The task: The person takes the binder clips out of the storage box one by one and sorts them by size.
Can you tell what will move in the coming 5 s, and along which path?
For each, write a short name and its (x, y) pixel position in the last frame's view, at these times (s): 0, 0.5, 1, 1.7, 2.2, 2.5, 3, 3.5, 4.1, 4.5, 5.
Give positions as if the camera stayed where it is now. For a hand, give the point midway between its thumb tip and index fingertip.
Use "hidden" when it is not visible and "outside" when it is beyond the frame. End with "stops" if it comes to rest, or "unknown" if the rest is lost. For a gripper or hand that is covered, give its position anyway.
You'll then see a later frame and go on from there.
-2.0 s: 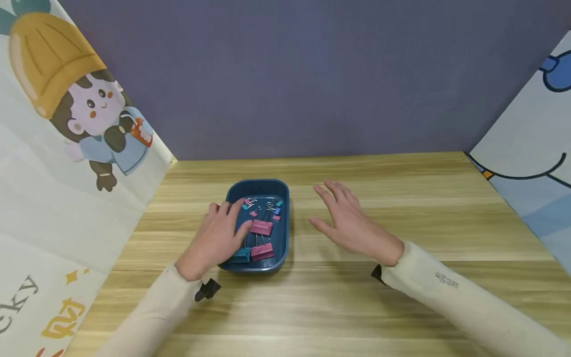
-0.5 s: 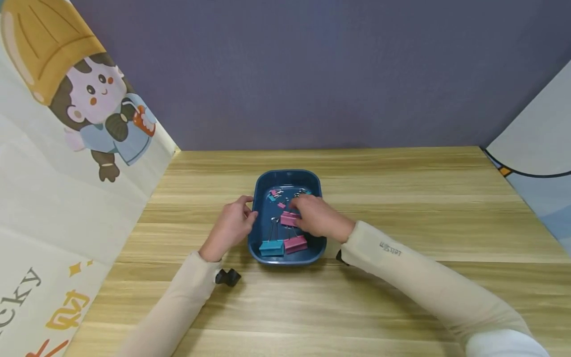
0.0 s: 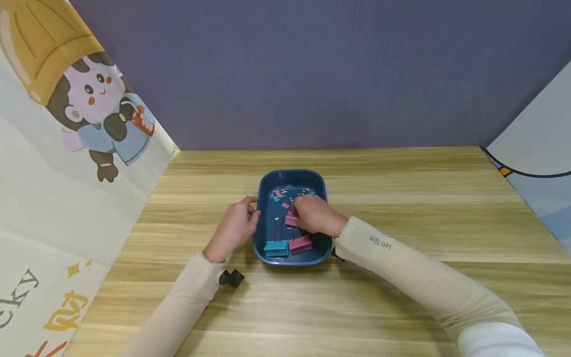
large pink binder clip: (294, 220) (293, 219) (304, 207) (342, 191) (350, 197) (356, 198) (349, 200) stops
right hand: (297, 220) (293, 219) (306, 211) (345, 193) (354, 197) (358, 198) (351, 200) (350, 196) (309, 209) (297, 238) (300, 247)

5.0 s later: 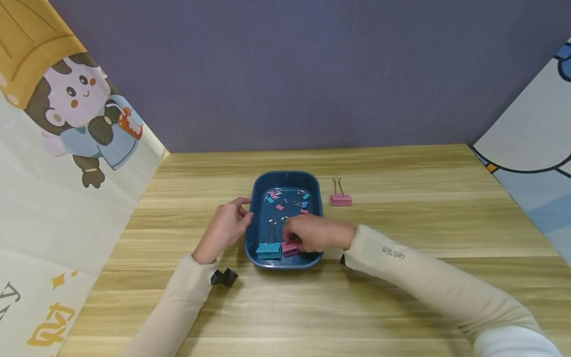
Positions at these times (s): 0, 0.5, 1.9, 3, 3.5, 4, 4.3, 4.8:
large pink binder clip: (291, 248) (290, 244) (343, 198) (365, 198) stops
right hand: (294, 249) (297, 246) (348, 201) (370, 200) (368, 200) (349, 191) (324, 199) (286, 225)

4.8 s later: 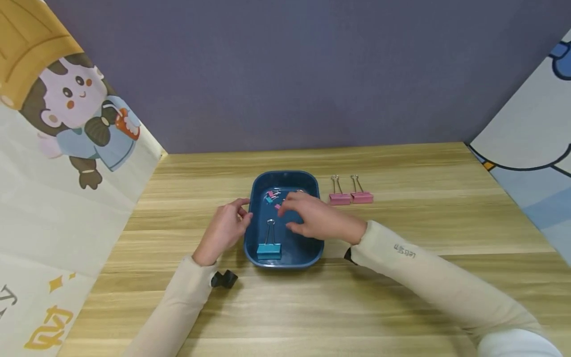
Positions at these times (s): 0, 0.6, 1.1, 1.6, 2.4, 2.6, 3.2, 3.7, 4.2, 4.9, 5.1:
large teal binder clip: (269, 251) (269, 251) (268, 249) (270, 251) (295, 217) (306, 208) (349, 194) (377, 196) (388, 199) stops
right hand: (285, 224) (275, 247) (274, 250) (276, 252) (301, 220) (313, 211) (356, 199) (386, 198) (397, 201) (393, 200) (392, 199)

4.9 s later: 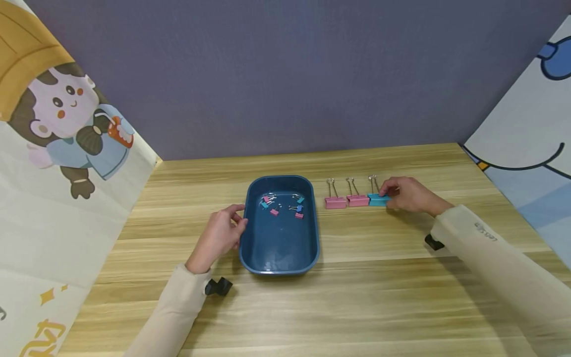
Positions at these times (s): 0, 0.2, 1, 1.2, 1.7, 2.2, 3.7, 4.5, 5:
small pink binder clip: (274, 212) (274, 212) (274, 212) (274, 212) (274, 212) (274, 212) (276, 225) (306, 205) (333, 221)
right hand: (388, 202) (388, 202) (371, 188) (353, 189) (303, 205) (279, 213) (279, 227) (311, 209) (337, 226)

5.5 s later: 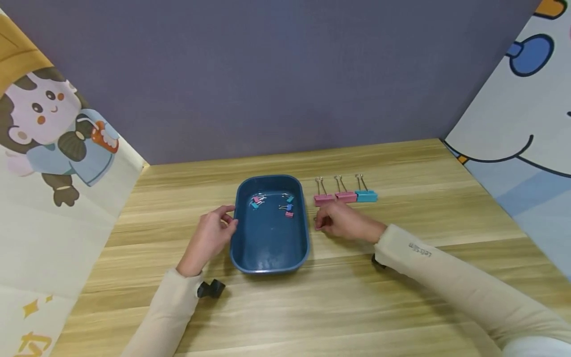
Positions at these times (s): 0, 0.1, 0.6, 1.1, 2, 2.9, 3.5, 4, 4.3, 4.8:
small pink binder clip: (289, 214) (289, 214) (289, 214) (289, 214) (289, 214) hidden hidden (276, 219) (273, 214) (291, 199)
small blue binder clip: (289, 207) (289, 207) (289, 207) (289, 207) (289, 207) hidden hidden hidden (272, 222) (272, 219)
right hand: (323, 231) (322, 231) (320, 231) (320, 218) (287, 212) (287, 218) (283, 221) (279, 222) (278, 219) (296, 203)

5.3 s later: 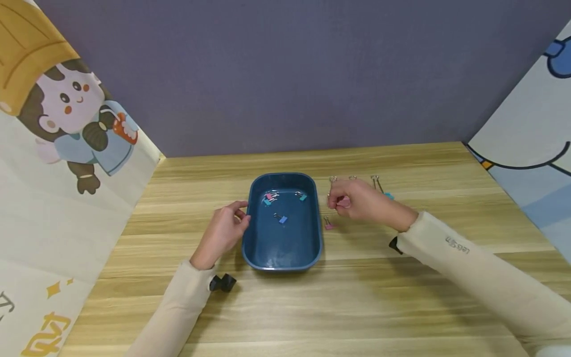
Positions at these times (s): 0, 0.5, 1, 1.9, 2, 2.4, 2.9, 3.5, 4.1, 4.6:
small pink binder clip: (332, 206) (341, 229) (341, 221) stops
left hand: (251, 212) (253, 213) (257, 207) (261, 202) (261, 202) (260, 203) (249, 215) stops
right hand: (338, 209) (347, 230) (348, 224) (335, 194) (332, 192) (310, 198) (285, 221) (283, 225) (287, 230) (286, 222)

